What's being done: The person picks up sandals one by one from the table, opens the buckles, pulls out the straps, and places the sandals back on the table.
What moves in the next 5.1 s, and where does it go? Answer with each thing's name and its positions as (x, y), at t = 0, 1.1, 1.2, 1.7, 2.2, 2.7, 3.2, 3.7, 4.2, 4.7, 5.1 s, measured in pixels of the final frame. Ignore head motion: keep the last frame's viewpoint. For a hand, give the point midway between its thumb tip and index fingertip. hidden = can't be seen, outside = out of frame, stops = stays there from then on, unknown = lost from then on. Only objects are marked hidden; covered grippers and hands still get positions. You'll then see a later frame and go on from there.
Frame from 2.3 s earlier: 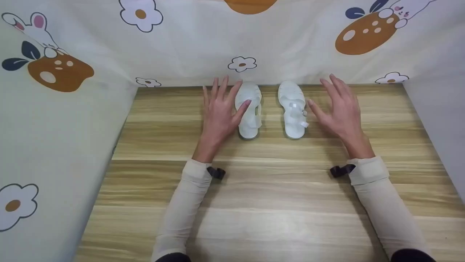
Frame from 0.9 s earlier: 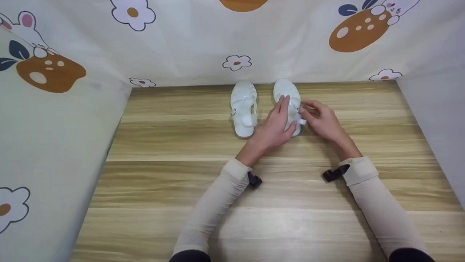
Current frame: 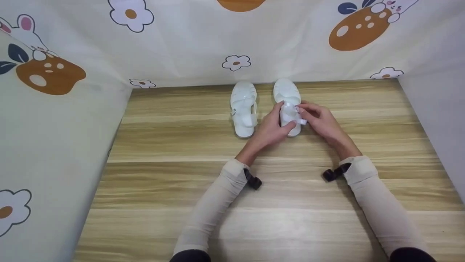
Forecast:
white buckled sandal: (288, 108) (284, 116) (284, 118) (282, 131) (282, 132) stops
left hand: (287, 113) (283, 128) (283, 131) (282, 142) (280, 136) (294, 135) (292, 139) stops
right hand: (294, 110) (291, 123) (292, 126) (292, 137) (293, 139) (293, 137) (299, 140) stops

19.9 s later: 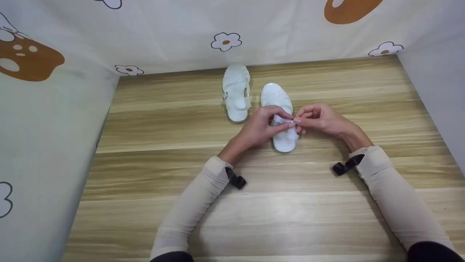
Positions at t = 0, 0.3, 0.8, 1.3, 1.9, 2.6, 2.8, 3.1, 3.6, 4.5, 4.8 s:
white buckled sandal: (280, 118) (280, 118) (280, 118) (280, 118) (280, 118) (280, 117) (280, 118) (280, 116) (282, 98) (283, 92) (282, 92)
left hand: (290, 124) (288, 123) (287, 121) (286, 121) (281, 116) (270, 113) (271, 117) (275, 117) (279, 102) (278, 98) (275, 96)
right hand: (293, 125) (290, 125) (289, 123) (289, 123) (291, 123) (289, 125) (288, 124) (287, 121) (289, 103) (291, 98) (288, 98)

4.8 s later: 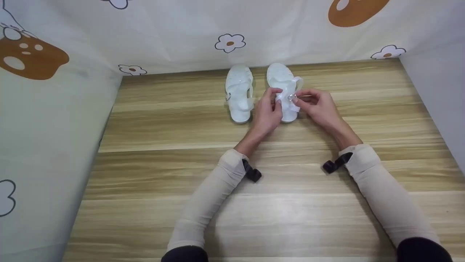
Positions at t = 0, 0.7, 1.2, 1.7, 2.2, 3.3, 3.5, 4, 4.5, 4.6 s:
white buckled sandal: (240, 94) (240, 94) (240, 94) (240, 94) (240, 94) (240, 93) (242, 92) (245, 97) (249, 110) (250, 114)
left hand: (278, 98) (280, 93) (273, 78) (242, 76) (223, 85) (228, 96) (229, 96) (232, 103) (236, 117) (238, 120)
right hand: (291, 99) (293, 95) (294, 80) (266, 82) (249, 91) (245, 98) (246, 99) (251, 107) (256, 121) (258, 124)

